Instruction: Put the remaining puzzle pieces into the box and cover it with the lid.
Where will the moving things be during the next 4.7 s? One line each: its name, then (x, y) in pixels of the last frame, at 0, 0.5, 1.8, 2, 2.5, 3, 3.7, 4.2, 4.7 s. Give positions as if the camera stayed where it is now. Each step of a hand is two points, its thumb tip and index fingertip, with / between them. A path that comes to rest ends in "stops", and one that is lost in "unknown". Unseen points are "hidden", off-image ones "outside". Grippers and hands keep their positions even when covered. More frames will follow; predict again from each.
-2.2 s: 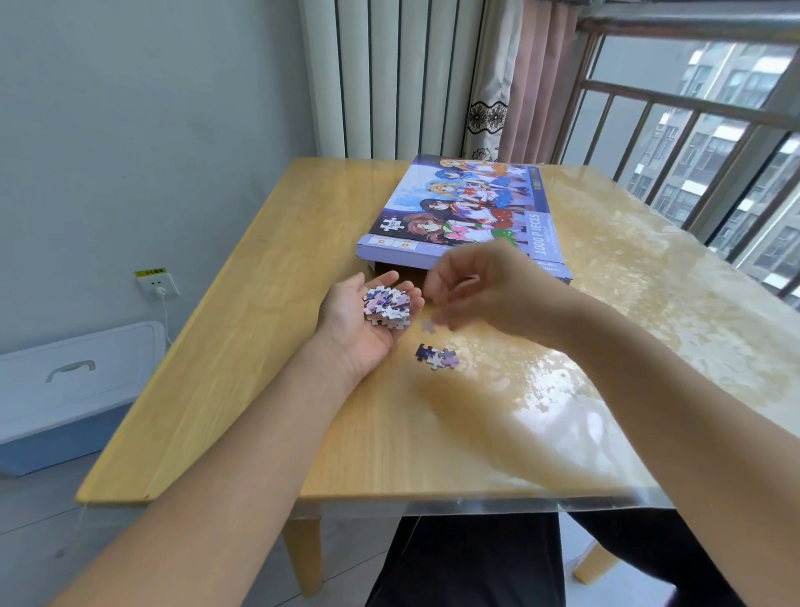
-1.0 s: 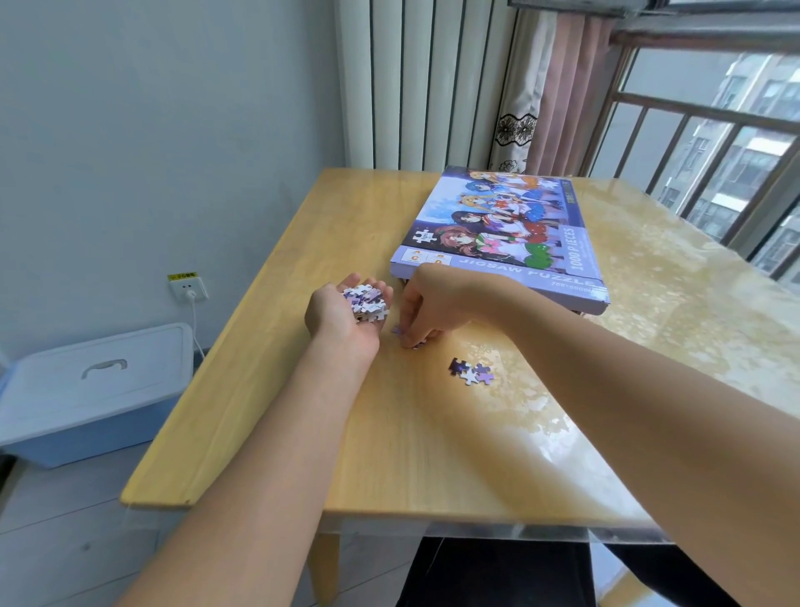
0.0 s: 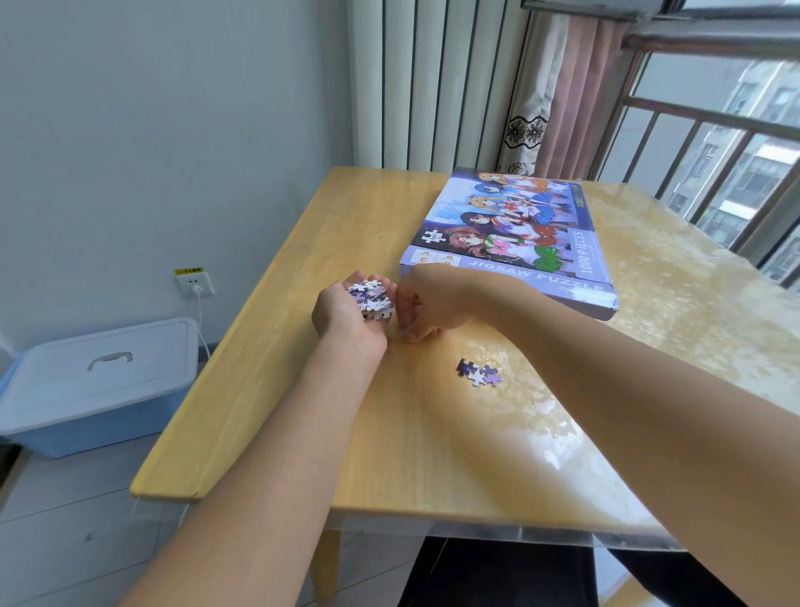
handful of puzzle pieces: (370, 299) (371, 300) (408, 310) (412, 312) (422, 313) stops
light purple puzzle piece: (409, 337) (410, 345) (413, 299) hidden hidden hidden hidden hidden hidden
dark purple puzzle piece: (465, 368) (465, 368) (465, 368) (465, 368) (474, 367) (452, 290) hidden hidden hidden
white puzzle piece: (478, 375) (478, 375) (478, 375) (478, 376) (480, 377) (500, 392) stops
left hand: (353, 291)/(368, 274) (346, 290)/(370, 276) (393, 292)/(422, 286) (397, 289)/(427, 286) (408, 290)/(440, 287) stops
right hand: (405, 337)/(405, 327) (420, 351)/(409, 332) (435, 285)/(435, 273) (470, 389)/(451, 350) (479, 373)/(474, 364) (467, 280)/(450, 279) (498, 376)/(491, 359) (467, 324)/(470, 308) (504, 409)/(497, 395)

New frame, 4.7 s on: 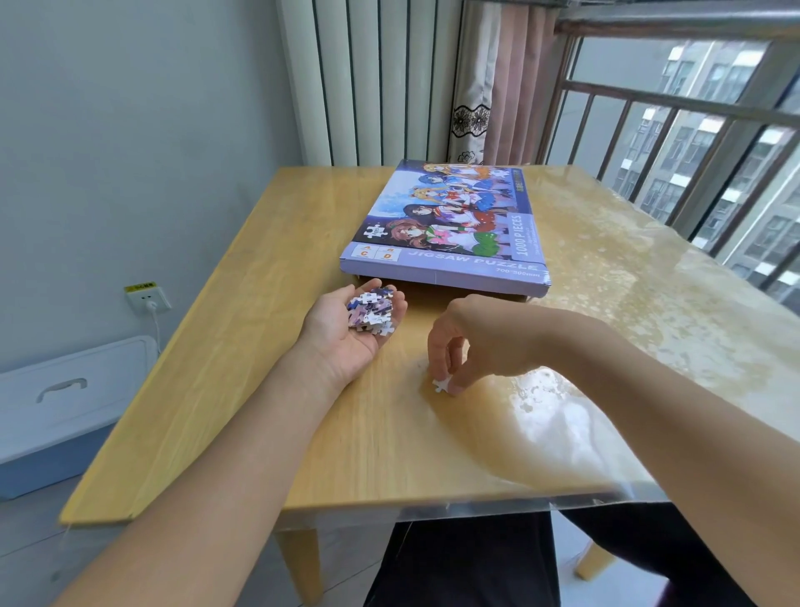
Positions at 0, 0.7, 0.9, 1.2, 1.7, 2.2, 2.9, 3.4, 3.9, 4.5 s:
purple jigsaw puzzle box: (451, 221) (451, 221) (451, 221) (451, 221) (451, 221) (439, 197) (457, 139) (485, 94) (516, 71) (503, 94)
handful of puzzle pieces: (371, 312) (372, 312) (373, 311) (373, 311) (373, 315) (405, 248) hidden hidden hidden hidden
left hand: (355, 288)/(385, 285) (357, 289)/(386, 286) (357, 288)/(386, 285) (357, 287)/(386, 285) (358, 293)/(386, 289) (388, 235)/(413, 229) (375, 120)/(397, 123) (393, 54)/(400, 50) outside outside
right hand: (448, 392)/(439, 381) (442, 392)/(441, 377) (442, 393)/(438, 377) (448, 387)/(440, 373) (414, 294)/(409, 250) (515, 183)/(500, 192) (550, 105)/(522, 118) (590, 6)/(553, 33) outside outside

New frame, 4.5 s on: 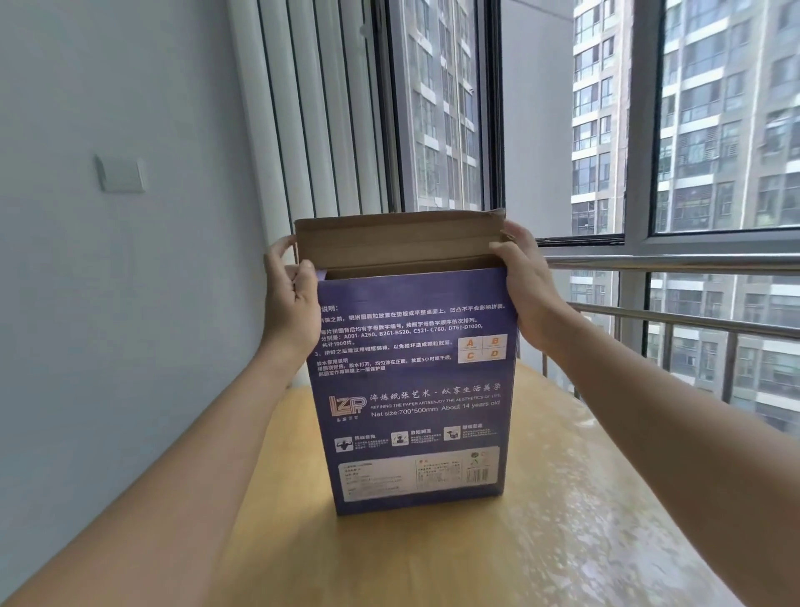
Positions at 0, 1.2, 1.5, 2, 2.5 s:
purple jigsaw puzzle box: (412, 373) (409, 418) (408, 422) (391, 381) (396, 449)
left hand: (304, 258)/(298, 240) (305, 260)/(303, 268) (304, 264)/(302, 271) (302, 361)/(307, 350) (346, 507)/(342, 479)
right hand: (492, 241)/(494, 225) (475, 247)/(487, 258) (477, 244)/(479, 263) (476, 336)/(467, 337) (470, 479)/(464, 455)

